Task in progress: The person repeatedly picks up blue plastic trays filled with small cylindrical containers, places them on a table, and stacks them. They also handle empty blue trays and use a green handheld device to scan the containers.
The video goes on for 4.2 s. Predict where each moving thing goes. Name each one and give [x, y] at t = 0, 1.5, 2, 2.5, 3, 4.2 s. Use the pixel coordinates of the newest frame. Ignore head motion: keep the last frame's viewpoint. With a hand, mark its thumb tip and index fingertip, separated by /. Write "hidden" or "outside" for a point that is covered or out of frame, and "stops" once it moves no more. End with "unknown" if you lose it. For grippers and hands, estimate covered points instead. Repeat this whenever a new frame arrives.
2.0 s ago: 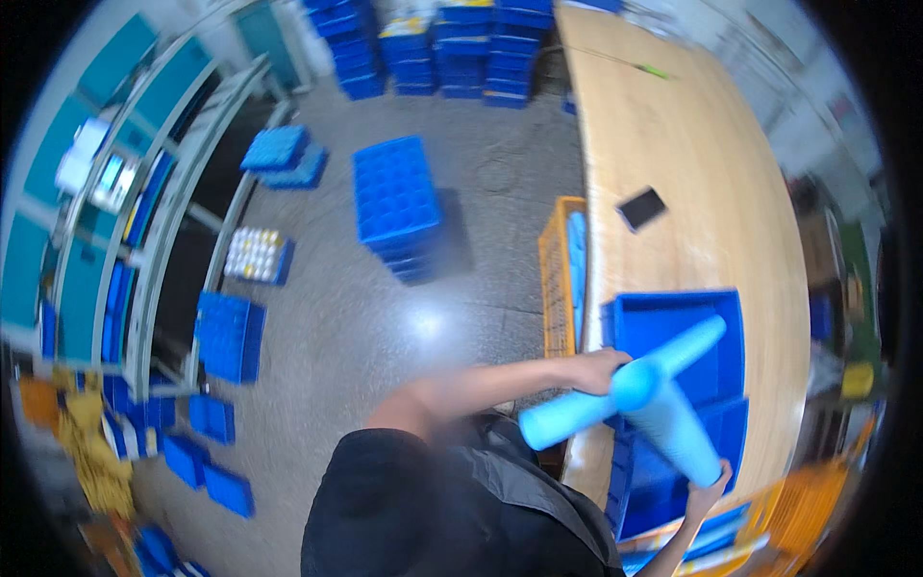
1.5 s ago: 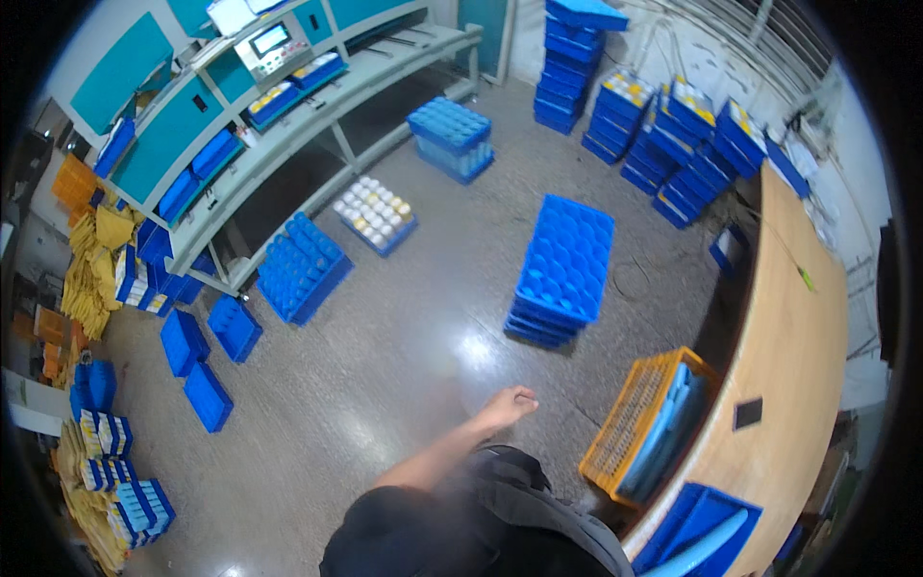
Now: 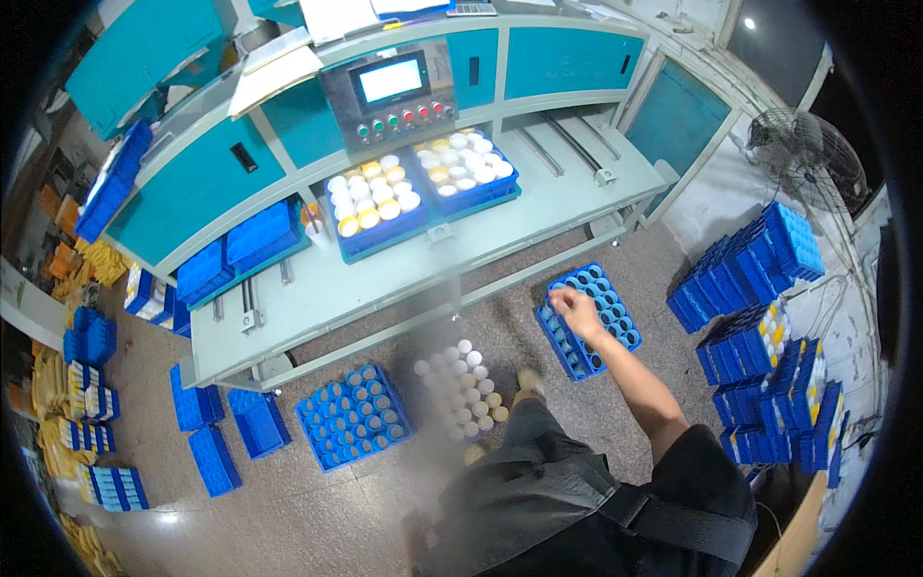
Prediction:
left hand: [413, 508]/[416, 509] [370, 267]/[363, 266] [366, 267]/[366, 267] [361, 240]/[359, 238] [404, 188]/[401, 185] [392, 263]/[381, 282]
right hand: [552, 299]/[550, 295] [394, 175]/[392, 182] [365, 195]/[368, 198] [365, 191]/[365, 198] [380, 164]/[382, 162] [412, 202]/[420, 204]

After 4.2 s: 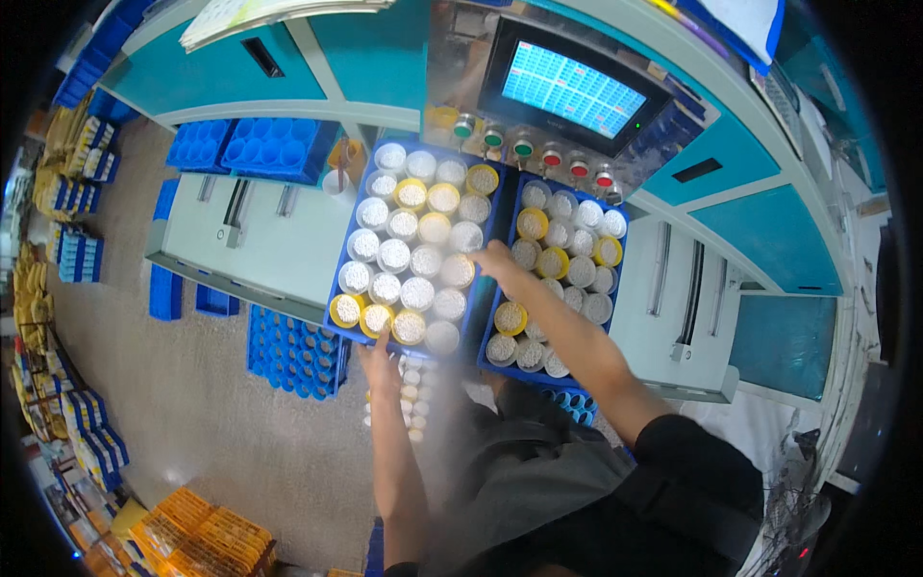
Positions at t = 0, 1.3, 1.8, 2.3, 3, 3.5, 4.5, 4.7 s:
blue tray of filled white and yellow cups: [414, 250] [408, 461] [399, 397] stops
bunch of filled white cups with one yellow: [547, 323] [547, 323] [547, 323] [547, 323] [548, 326] [539, 413] [390, 432] [391, 434]
left hand: [386, 328]/[366, 324] [393, 504]/[388, 501] [395, 443]/[387, 440] [471, 394]/[464, 375] [524, 336]/[545, 308] [526, 430]/[532, 410] [370, 438]/[377, 419] [373, 442]/[380, 423]
right hand: [469, 256]/[479, 257] [431, 404]/[446, 389] [405, 357]/[412, 338] [502, 419]/[506, 401] [563, 344]/[570, 314] [571, 444]/[582, 412] [406, 451]/[408, 430] [405, 450]/[407, 429]

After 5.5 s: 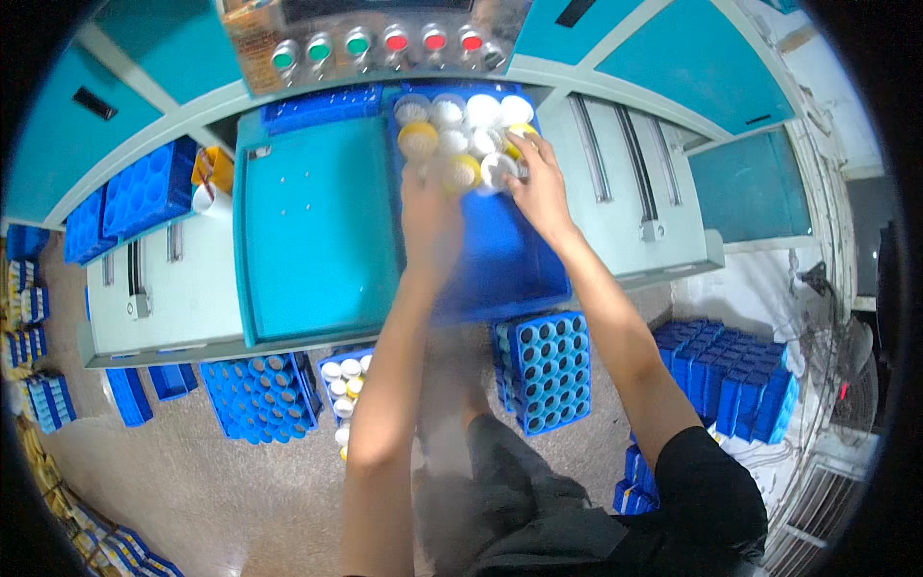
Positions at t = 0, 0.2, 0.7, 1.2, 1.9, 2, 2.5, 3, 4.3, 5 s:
blue plastic tray: [479, 209] [479, 209] [479, 209] [479, 209] [479, 209] [479, 209] [479, 209] [464, 209] outside outside
bunch of filled white cups with three yellow: [464, 141] [465, 146] [476, 155] [496, 408] [366, 391] [365, 388] [360, 395] [360, 395] hidden hidden
left hand: [447, 200]/[438, 163] [453, 142]/[449, 117] [462, 164]/[459, 134] [484, 437]/[477, 411] [348, 406]/[345, 383] [346, 404]/[340, 377] [360, 423]/[343, 404] [472, 534]/[470, 533] [506, 558]/[502, 551] outside
right hand: [506, 183]/[509, 144] [502, 162]/[487, 120] [516, 171]/[502, 131] [557, 440]/[548, 395] [390, 401]/[381, 376] [392, 395]/[386, 371] [391, 411]/[380, 388] [478, 268]/[473, 233] outside outside

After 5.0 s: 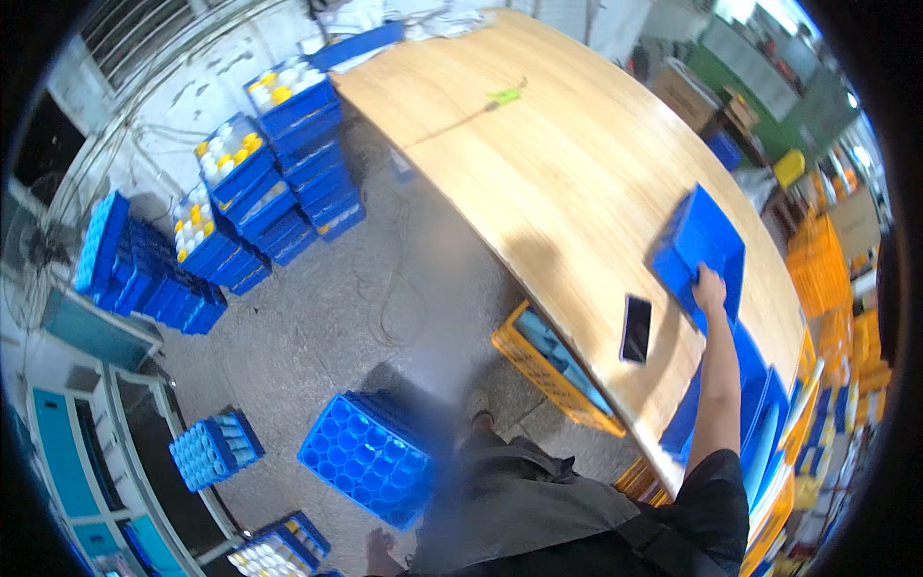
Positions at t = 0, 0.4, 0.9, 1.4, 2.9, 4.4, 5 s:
green handheld air gun: [505, 97] [505, 97] [500, 92] [373, 100] [272, 209] [228, 203] [218, 219]
blue tray of empty white and yellow cups: [290, 91] [290, 91] [290, 91] [289, 91] [276, 260] [248, 276] [255, 276]
left hand: [369, 521]/[375, 524] [370, 375]/[371, 373] [317, 289]/[319, 289] [292, 105]/[297, 113] [261, 313]/[254, 328] [252, 336]/[255, 349] [254, 320]/[242, 344]
right hand: [695, 285]/[698, 269] [591, 160]/[596, 149] [498, 104]/[502, 113] [382, 121]/[397, 119] [294, 221]/[300, 218] [243, 208]/[255, 202] [237, 224]/[244, 222]

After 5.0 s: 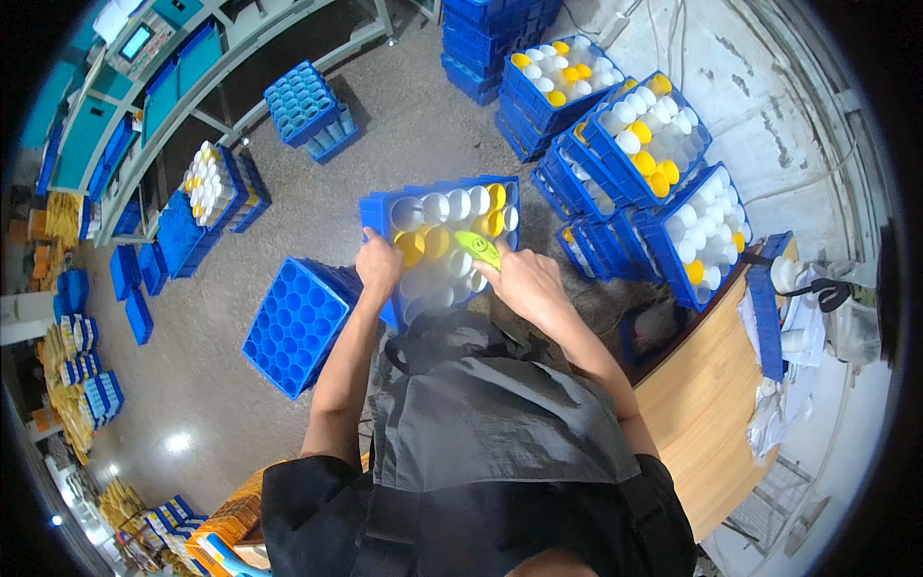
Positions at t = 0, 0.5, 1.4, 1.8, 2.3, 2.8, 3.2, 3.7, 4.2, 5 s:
green handheld air gun: [479, 248] [480, 296] [533, 243] [546, 211] [489, 192] [416, 173] [360, 155] [251, 119] [197, 94] [193, 78]
blue tray of empty white and yellow cups: [443, 247] [435, 243] [419, 229] [409, 217] [380, 191] [347, 164] [322, 152] [236, 161] [187, 172] [149, 150]
left hand: [389, 247]/[361, 229] [382, 244]/[358, 239] [352, 265]/[343, 264] [335, 264]/[330, 268] [308, 233]/[309, 234] [286, 204]/[281, 205] [267, 189]/[264, 199] [210, 200]/[215, 211] [168, 211]/[170, 225] [137, 184]/[142, 187]
right hand: [482, 267]/[498, 257] [479, 307]/[498, 295] [529, 254]/[547, 256] [539, 218]/[561, 228] [484, 202]/[511, 210] [411, 183]/[438, 181] [356, 163]/[385, 158] [247, 118]/[266, 110] [194, 97]/[207, 87] [186, 83]/[200, 77]

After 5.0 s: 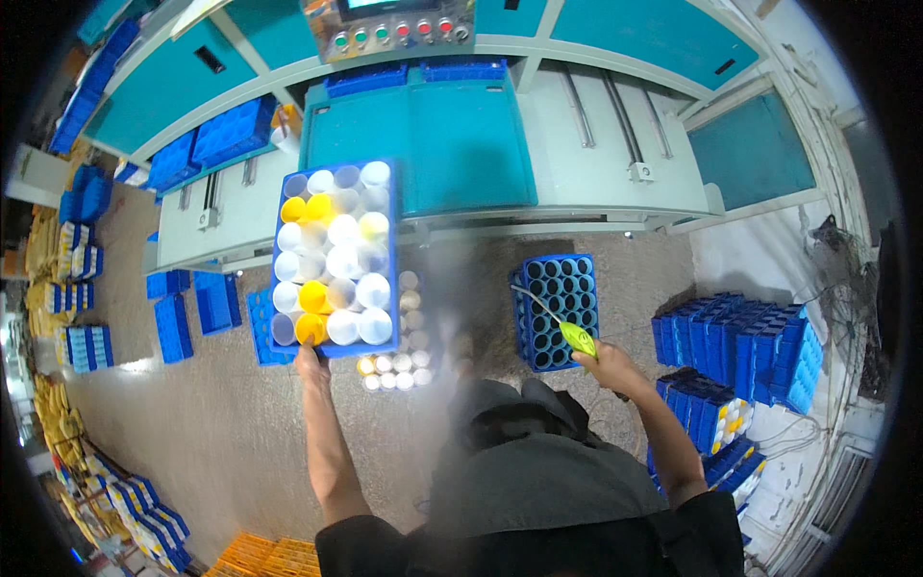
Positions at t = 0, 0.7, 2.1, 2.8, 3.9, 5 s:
green handheld air gun: [578, 339] [608, 372] [671, 519] [650, 562] [669, 531] [724, 513]
blue tray of empty white and yellow cups: [336, 260] [353, 144] stops
blue tray of empty white and yellow cups: [736, 492] [736, 492] [736, 492] [739, 490] [655, 501] [684, 514]
left hand: [311, 332]/[311, 330] [486, 410]/[478, 407] [583, 461]/[575, 456] [716, 500]/[708, 497] [611, 513]/[593, 505] [636, 533]/[631, 524]
right hand: [576, 356]/[589, 352] [603, 394]/[618, 361] [660, 529]/[662, 522] [649, 561]/[644, 561] [668, 539]/[672, 530] [721, 521]/[722, 516]

